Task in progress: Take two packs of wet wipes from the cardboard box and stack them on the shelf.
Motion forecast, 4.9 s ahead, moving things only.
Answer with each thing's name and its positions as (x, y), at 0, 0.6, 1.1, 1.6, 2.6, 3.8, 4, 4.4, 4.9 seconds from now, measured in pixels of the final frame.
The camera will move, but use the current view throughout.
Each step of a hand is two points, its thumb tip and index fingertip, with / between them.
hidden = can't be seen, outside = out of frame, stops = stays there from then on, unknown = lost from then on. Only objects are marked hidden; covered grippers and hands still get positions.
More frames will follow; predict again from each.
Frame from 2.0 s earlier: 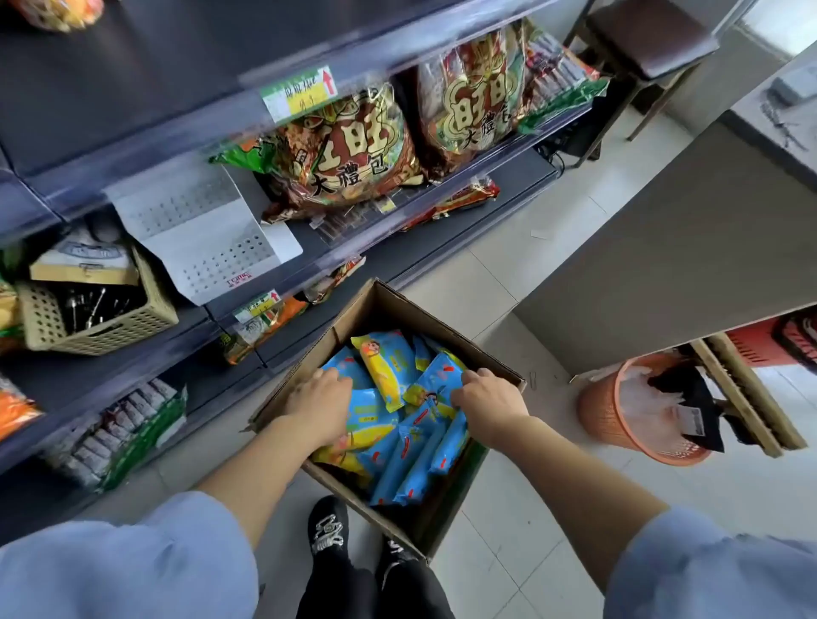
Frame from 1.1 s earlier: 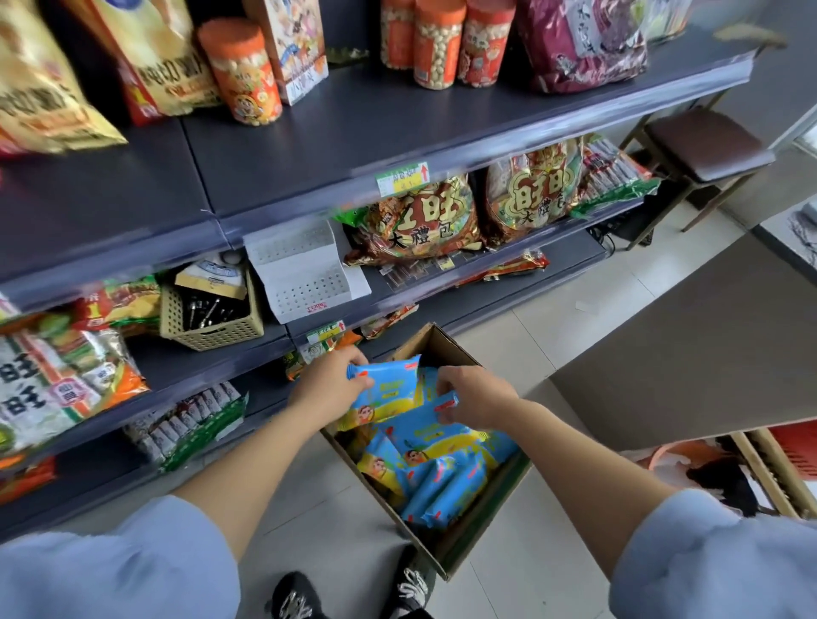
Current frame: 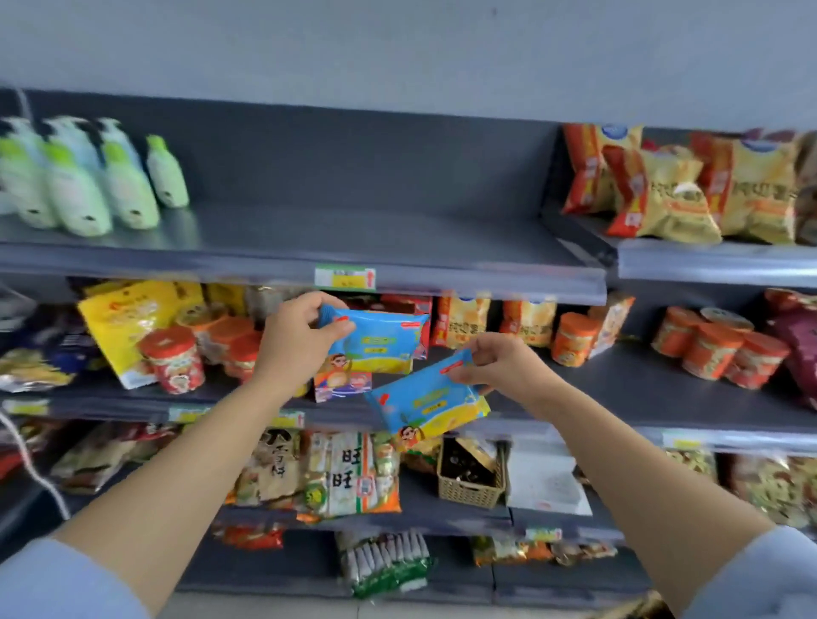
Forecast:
blue and yellow wet wipes pack: (377, 341) (256, 201) (255, 172) (257, 173) (268, 176) (266, 164) stops
blue and yellow wet wipes pack: (430, 400) (324, 251) (307, 205) (285, 198) (276, 188) stops
left hand: (349, 323)/(347, 312) (225, 179)/(219, 167) (226, 159)/(219, 149) (237, 163)/(234, 157) (251, 180)/(245, 166) (258, 203)/(251, 184) stops
right hand: (446, 376)/(458, 368) (351, 220)/(370, 217) (329, 180)/(334, 180) (307, 181)/(313, 179) (301, 179)/(308, 176) (297, 200)/(304, 198) (297, 198)/(305, 192) (301, 194)/(304, 195) (303, 195)/(306, 196)

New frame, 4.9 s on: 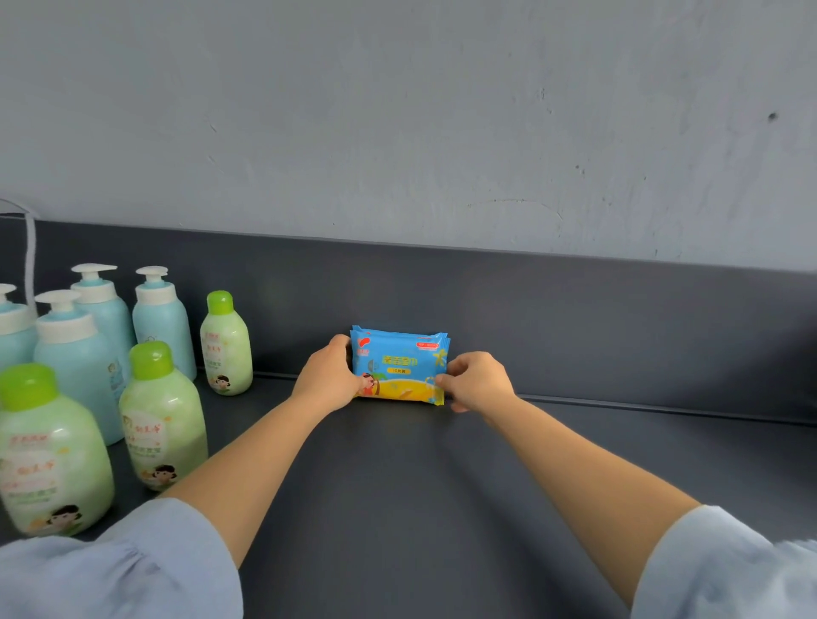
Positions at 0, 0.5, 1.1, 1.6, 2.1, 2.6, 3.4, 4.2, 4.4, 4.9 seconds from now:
left hand: (367, 380)/(351, 344) (388, 364)/(381, 308) (590, 420)/(589, 379) outside unknown
right hand: (439, 376)/(442, 376) (467, 391)/(475, 369) (694, 465)/(703, 430) outside unknown

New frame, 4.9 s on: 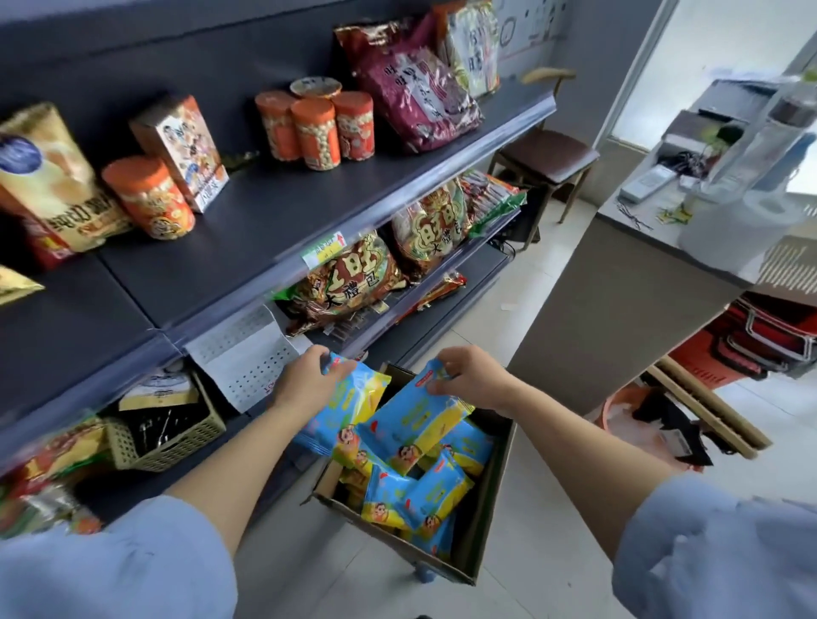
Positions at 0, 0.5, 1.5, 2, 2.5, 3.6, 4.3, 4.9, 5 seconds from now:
blue and yellow wet wipes pack: (342, 408) (183, 431) hidden hidden hidden hidden hidden outside outside
blue and yellow wet wipes pack: (415, 419) (267, 415) outside hidden hidden outside outside outside outside
left hand: (352, 357)/(333, 356) (191, 382)/(193, 364) unknown
right hand: (425, 388)/(433, 377) (293, 371)/(312, 362) outside unknown

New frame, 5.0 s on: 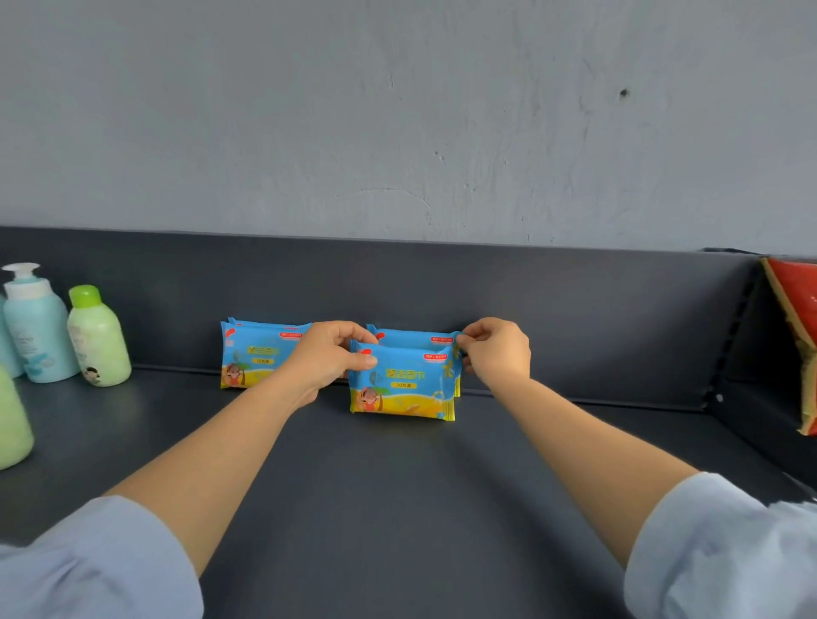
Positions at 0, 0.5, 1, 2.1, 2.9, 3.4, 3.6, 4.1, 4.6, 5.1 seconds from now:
blue and yellow wet wipes pack: (403, 382) (410, 370) (411, 371) (407, 366) (424, 389) stops
blue and yellow wet wipes pack: (419, 340) (415, 333) (413, 333) (409, 332) (429, 361) (429, 361) (429, 361) hidden hidden hidden
left hand: (373, 362)/(376, 346) (379, 353)/(368, 335) (386, 380)/(363, 345) (376, 367)/(348, 325) (425, 383)/(419, 330) outside/(754, 515) outside unknown
right hand: (460, 335)/(461, 336) (466, 335)/(464, 345) (462, 350)/(461, 352) (458, 368)/(462, 368) (565, 414)/(572, 388) outside outside unknown

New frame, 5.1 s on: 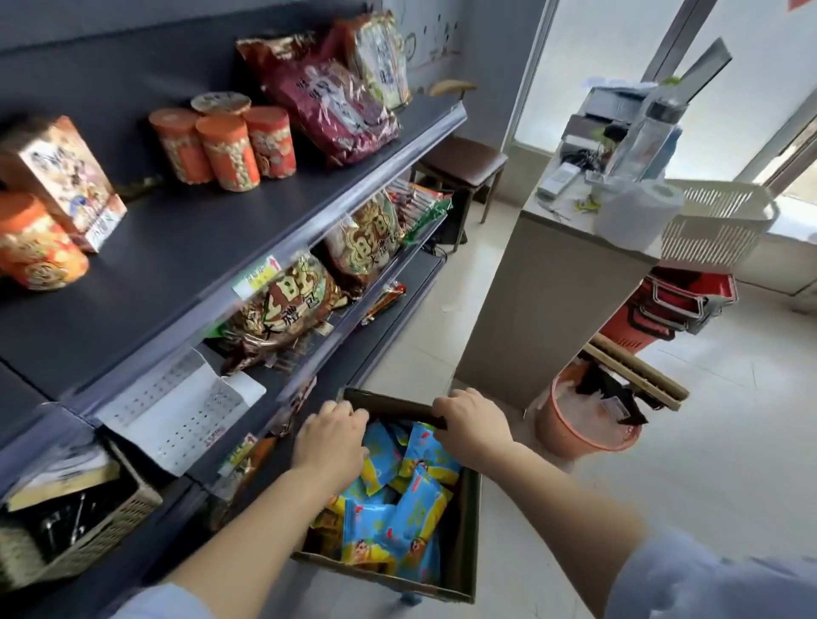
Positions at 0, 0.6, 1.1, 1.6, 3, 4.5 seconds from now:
blue and yellow wet wipes pack: (419, 513) (419, 513) (399, 476) (341, 428) hidden hidden
blue and yellow wet wipes pack: (429, 454) (423, 450) (419, 448) (405, 401) hidden hidden
left hand: (372, 438)/(367, 414) (412, 518)/(392, 501) (391, 481)/(383, 472) (332, 424)/(320, 415) unknown
right hand: (436, 422)/(436, 407) (436, 455)/(437, 433) (431, 448)/(434, 429) (409, 396)/(407, 383) unknown

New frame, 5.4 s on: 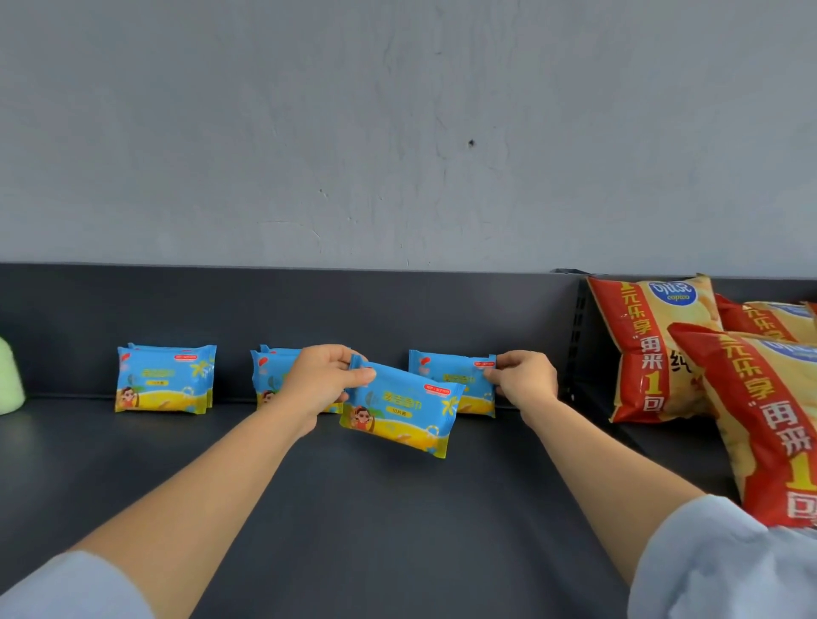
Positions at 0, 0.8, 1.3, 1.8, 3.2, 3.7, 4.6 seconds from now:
blue and yellow wet wipes pack: (401, 406) (445, 403) (452, 396) (450, 390) (440, 405) (440, 405) hidden
blue and yellow wet wipes pack: (457, 379) (449, 357) (449, 357) (449, 357) (449, 357) (449, 357) hidden
left hand: (369, 371)/(367, 365) (413, 374)/(409, 371) (417, 380)/(413, 367) (420, 383)/(410, 365) (425, 485)/(420, 439) outside unknown
right hand: (488, 368)/(497, 360) (502, 372)/(498, 374) (480, 398)/(491, 380) (483, 393)/(494, 376) (591, 532)/(613, 482) outside unknown

